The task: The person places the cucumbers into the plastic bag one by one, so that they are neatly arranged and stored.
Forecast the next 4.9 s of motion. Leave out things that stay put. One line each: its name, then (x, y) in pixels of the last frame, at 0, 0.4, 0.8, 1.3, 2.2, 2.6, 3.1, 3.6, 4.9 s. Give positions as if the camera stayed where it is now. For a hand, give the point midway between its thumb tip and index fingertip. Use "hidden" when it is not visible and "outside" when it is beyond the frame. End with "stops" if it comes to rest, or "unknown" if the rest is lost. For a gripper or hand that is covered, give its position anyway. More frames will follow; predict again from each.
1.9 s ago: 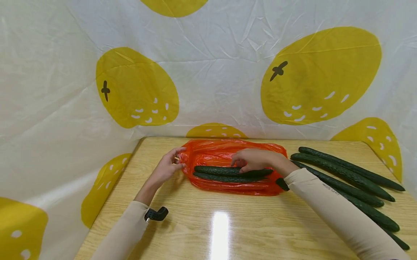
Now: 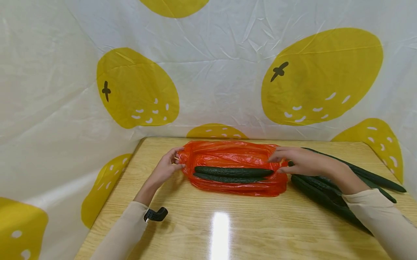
right hand: (277, 169) (287, 169) (295, 166) (306, 162) (325, 152) (330, 154) (333, 157) (335, 158) (338, 160)

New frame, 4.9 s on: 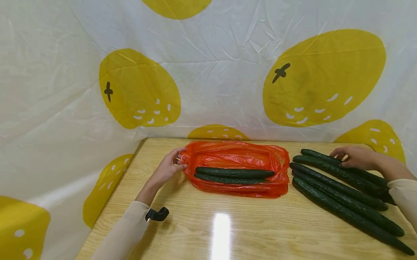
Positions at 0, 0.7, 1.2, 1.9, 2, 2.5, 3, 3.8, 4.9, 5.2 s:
slender dark green cucumber: (356, 170) (357, 169) (356, 170) (355, 170) (356, 170) (354, 166) (349, 162) (336, 155) (315, 154) (309, 152)
right hand: (340, 161) (341, 162) (341, 162) (342, 163) (342, 162) (342, 160) (336, 155) (324, 148) (306, 149) (300, 149)

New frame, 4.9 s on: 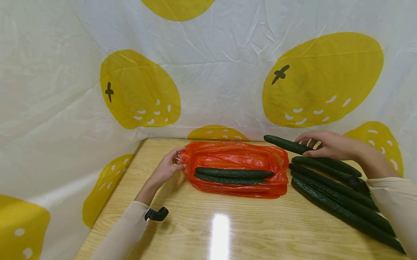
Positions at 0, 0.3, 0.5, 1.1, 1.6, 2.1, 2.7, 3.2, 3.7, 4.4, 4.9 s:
slender dark green cucumber: (313, 154) (308, 153) (304, 153) (293, 152) (284, 152) (274, 152) (263, 151) (252, 151) (241, 150) (236, 154) (235, 157)
right hand: (305, 149) (299, 149) (295, 149) (286, 150) (277, 150) (270, 151) (258, 151) (248, 151) (238, 151) (233, 154) (231, 157)

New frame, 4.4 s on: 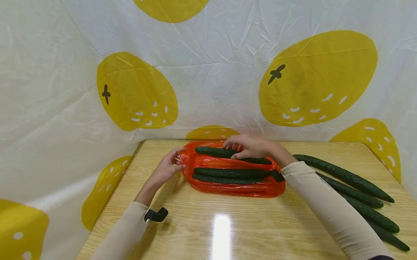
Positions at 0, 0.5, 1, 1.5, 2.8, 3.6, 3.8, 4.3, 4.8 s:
slender dark green cucumber: (233, 155) (233, 158) (232, 161) (231, 163) stops
right hand: (230, 154) (229, 157) (228, 160) (226, 163) (228, 165) (241, 163) (246, 164) (261, 163) (277, 160)

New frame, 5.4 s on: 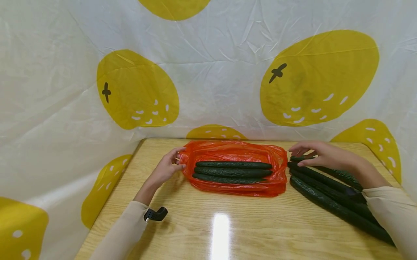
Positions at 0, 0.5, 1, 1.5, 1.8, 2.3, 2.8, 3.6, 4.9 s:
right hand: (298, 159) (311, 160) (321, 161) (328, 162) (331, 163) (336, 163) (336, 164) (337, 167) (339, 170)

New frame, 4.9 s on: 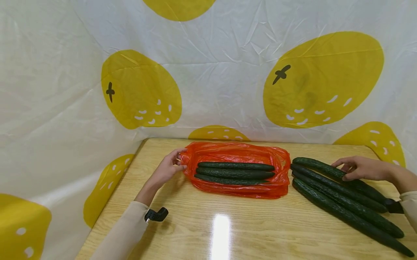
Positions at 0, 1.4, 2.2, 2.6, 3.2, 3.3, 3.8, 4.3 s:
curved bumpy dark green cucumber: (348, 178) (349, 169) (342, 160) (332, 152) (310, 147) (306, 146) (292, 145) (275, 143)
right hand: (343, 173) (339, 164) (334, 155) (326, 148) (304, 145) (302, 145) (291, 146) (276, 144)

